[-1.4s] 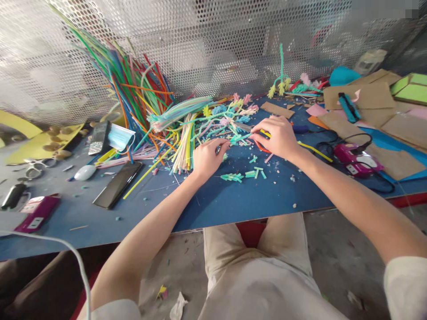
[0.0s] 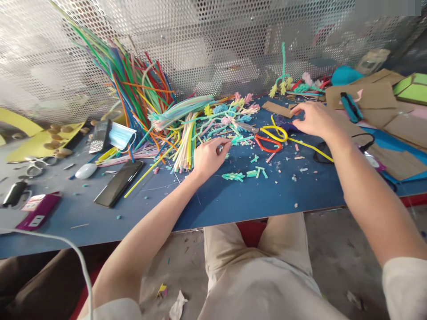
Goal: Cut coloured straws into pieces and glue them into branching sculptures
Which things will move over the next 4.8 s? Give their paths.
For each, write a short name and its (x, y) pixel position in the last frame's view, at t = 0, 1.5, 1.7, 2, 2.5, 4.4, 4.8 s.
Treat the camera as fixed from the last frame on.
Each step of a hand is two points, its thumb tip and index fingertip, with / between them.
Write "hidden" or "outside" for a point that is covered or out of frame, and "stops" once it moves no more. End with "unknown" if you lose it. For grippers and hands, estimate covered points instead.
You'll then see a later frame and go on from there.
purple hot glue gun: (299, 127) (263, 151) (260, 150) (259, 154) (260, 146) (252, 149) (297, 107)
left hand: (229, 145)/(229, 145) (232, 156)/(233, 157) (232, 155)/(233, 155) (231, 157)/(232, 156) (234, 158)/(234, 158) (239, 161)/(241, 160) (229, 146)/(230, 146)
right hand: (292, 123)/(289, 117) (258, 159)/(260, 157) (261, 156)/(260, 155) (260, 159)/(255, 160) (256, 154)/(254, 155) (248, 162)/(251, 158) (305, 121)/(311, 109)

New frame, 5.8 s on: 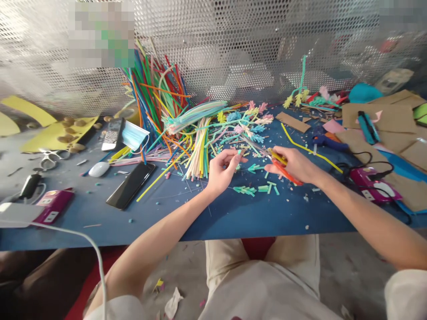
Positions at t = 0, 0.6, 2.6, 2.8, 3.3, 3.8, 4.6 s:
scissors with red and yellow handles: (274, 161) (270, 172) (277, 145) stops
purple hot glue gun: (330, 143) (330, 143) hidden (305, 145) (291, 155) stops
short teal straw piece: (240, 153) (242, 158) (246, 156) (248, 158) (252, 163) stops
left hand: (241, 155)/(240, 158) (243, 159)/(242, 164) (247, 159)/(244, 160) (249, 160)/(246, 162) (251, 164)/(250, 165) stops
right hand: (264, 170)/(281, 163) (259, 181)/(274, 174) unknown

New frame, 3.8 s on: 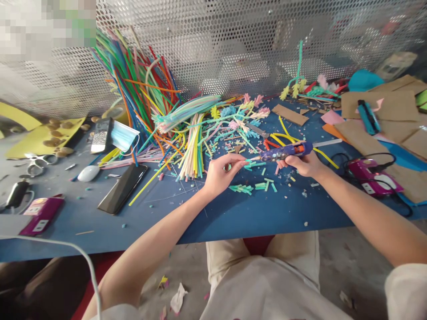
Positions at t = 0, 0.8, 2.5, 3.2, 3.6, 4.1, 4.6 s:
purple hot glue gun: (288, 151) (288, 151) hidden hidden hidden hidden (326, 150)
short teal straw piece: (248, 161) (248, 161) (244, 153) (245, 152) (246, 152) (268, 151) (265, 155)

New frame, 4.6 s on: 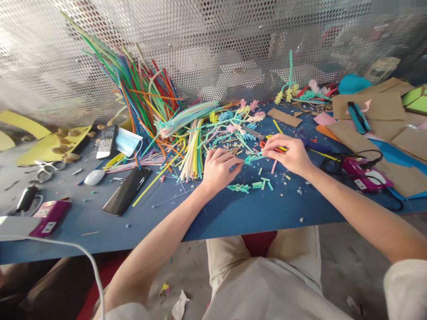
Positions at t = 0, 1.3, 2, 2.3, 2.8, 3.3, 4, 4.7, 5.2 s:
small teal branching sprig: (252, 160) (252, 162) (253, 161) (253, 159) (258, 153) (256, 161) (250, 160) (251, 163) (252, 165)
right hand: (263, 153)/(264, 153) (258, 161)/(259, 161) (257, 162)/(259, 156) (262, 158)/(261, 157) (268, 151)/(264, 150) (268, 161)/(264, 159) (265, 159)/(259, 159) (257, 162)/(257, 164) (258, 163)/(258, 165)

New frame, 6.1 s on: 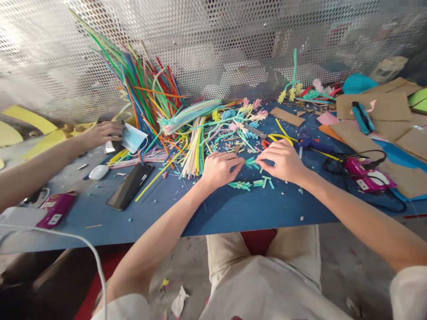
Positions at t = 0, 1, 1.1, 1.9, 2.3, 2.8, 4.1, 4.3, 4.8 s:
left hand: (243, 163)/(243, 163) (241, 161)/(242, 162) (241, 161)/(242, 162) (241, 160)/(242, 160) (241, 160)/(241, 160) (239, 160)/(241, 161) (240, 157)/(241, 157) (240, 155)/(240, 156) (236, 153)/(237, 155)
right hand: (258, 160)/(260, 163) (261, 157)/(264, 158) (262, 155)/(264, 157) (266, 151)/(269, 151) (266, 152)/(265, 153) (265, 163)/(266, 164) (276, 188)/(243, 158) (268, 190)/(243, 157) (278, 177)/(244, 152)

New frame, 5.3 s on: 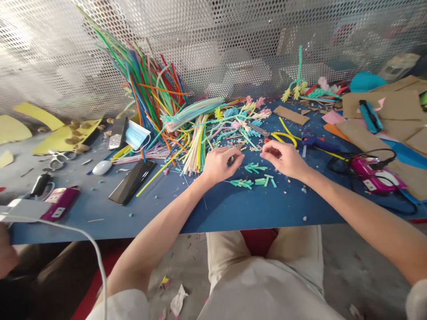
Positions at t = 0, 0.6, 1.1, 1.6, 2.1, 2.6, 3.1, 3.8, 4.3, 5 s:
small teal branching sprig: (254, 168) (253, 171) (253, 162) (252, 157) (252, 159) (249, 156) (243, 148) (246, 151) (240, 144) (243, 146)
left hand: (243, 156)/(240, 160) (243, 158)/(240, 158) (244, 162)/(243, 160) (243, 160)/(243, 157) (244, 161)/(245, 158) (242, 158)/(243, 156) (238, 152)/(239, 148) (242, 157)/(241, 154) (238, 150)/(238, 148) (239, 152)/(239, 150)
right hand: (261, 156)/(263, 156) (262, 169)/(266, 166) (265, 159)/(267, 160) (263, 154)/(263, 154) (258, 155)/(259, 158) (261, 154)/(262, 152) (259, 148)/(258, 150) (256, 152)/(256, 153) (254, 151)/(252, 152) (300, 133)/(300, 120)

